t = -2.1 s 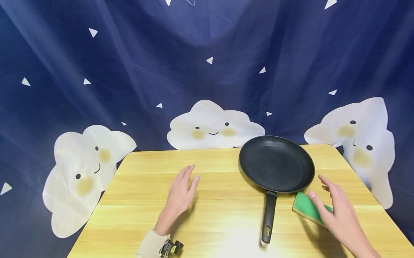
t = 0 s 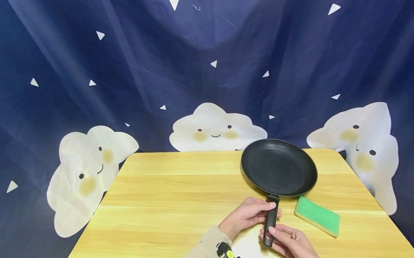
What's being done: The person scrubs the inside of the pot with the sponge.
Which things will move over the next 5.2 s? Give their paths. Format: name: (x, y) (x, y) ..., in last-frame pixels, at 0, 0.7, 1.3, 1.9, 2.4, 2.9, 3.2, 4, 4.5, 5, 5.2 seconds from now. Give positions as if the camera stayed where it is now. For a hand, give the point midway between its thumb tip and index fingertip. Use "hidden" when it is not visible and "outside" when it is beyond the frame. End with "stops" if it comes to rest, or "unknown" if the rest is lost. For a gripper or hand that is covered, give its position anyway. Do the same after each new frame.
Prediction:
black frying pan: (279, 171) (279, 172) (277, 174) (269, 175) (256, 175) (246, 176) (239, 177) (233, 177) stops
left hand: (276, 207) (278, 210) (277, 213) (272, 218) (262, 219) (252, 220) (247, 219) (240, 221) stops
right hand: (266, 230) (265, 231) (265, 235) (261, 242) (253, 245) (246, 249) (241, 249) (235, 250) (255, 240) (278, 217) (284, 211)

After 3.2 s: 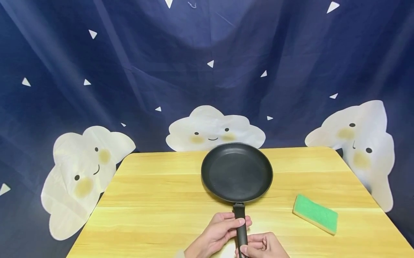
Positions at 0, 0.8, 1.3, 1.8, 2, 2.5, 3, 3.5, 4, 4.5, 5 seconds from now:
green and yellow sponge: (316, 214) (316, 214) (316, 214) (316, 214) (316, 214) (316, 214) (308, 210) (307, 209) (296, 199) (278, 188) (259, 181)
right hand: (239, 249) (233, 250) (253, 240) (276, 216) (282, 210) (294, 203) (300, 207) (301, 208) (290, 196) (273, 185) (256, 181)

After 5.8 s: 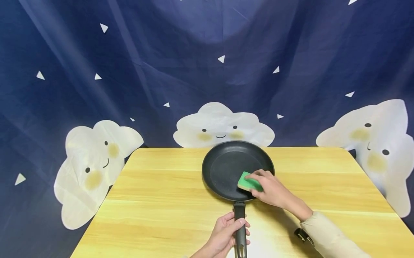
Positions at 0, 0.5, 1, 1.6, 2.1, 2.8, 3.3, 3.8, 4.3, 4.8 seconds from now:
green and yellow sponge: (251, 183) (247, 187) (245, 189) (239, 191) (231, 190) (223, 187) (216, 181) (213, 175) (212, 167) (214, 160)
right hand: (247, 184) (245, 190) (244, 191) (237, 193) (230, 193) (221, 188) (211, 180) (208, 173) (208, 163) (212, 157)

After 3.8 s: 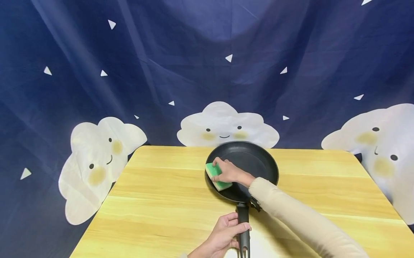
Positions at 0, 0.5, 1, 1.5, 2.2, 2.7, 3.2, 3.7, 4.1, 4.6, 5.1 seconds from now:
green and yellow sponge: (217, 176) (216, 167) (219, 161) (226, 152) (238, 151) (245, 152) (251, 156) (256, 162) (259, 169) (259, 176) (259, 182)
right hand: (211, 173) (211, 163) (215, 157) (225, 154) (239, 153) (246, 155) (252, 156) (257, 163) (260, 169) (261, 176) (260, 185)

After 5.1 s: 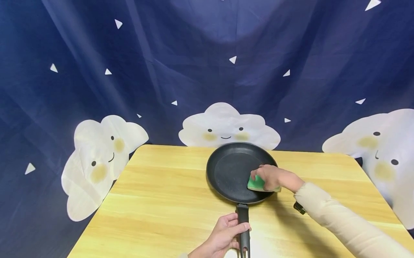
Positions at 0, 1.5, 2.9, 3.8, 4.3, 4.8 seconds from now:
green and yellow sponge: (259, 183) (237, 191) (222, 181) (221, 168) (223, 162) (229, 157)
right hand: (260, 186) (233, 195) (217, 179) (217, 163) (220, 158) (228, 157)

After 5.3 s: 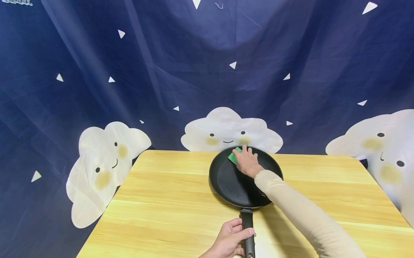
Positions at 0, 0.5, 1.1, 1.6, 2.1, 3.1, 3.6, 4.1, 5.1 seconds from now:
green and yellow sponge: (235, 156) (241, 155) (251, 158) (253, 160) (255, 165) (250, 184) (238, 188) (227, 182) (234, 165)
right hand: (235, 159) (242, 160) (251, 161) (254, 162) (256, 168) (249, 186) (237, 191) (225, 185) (233, 166)

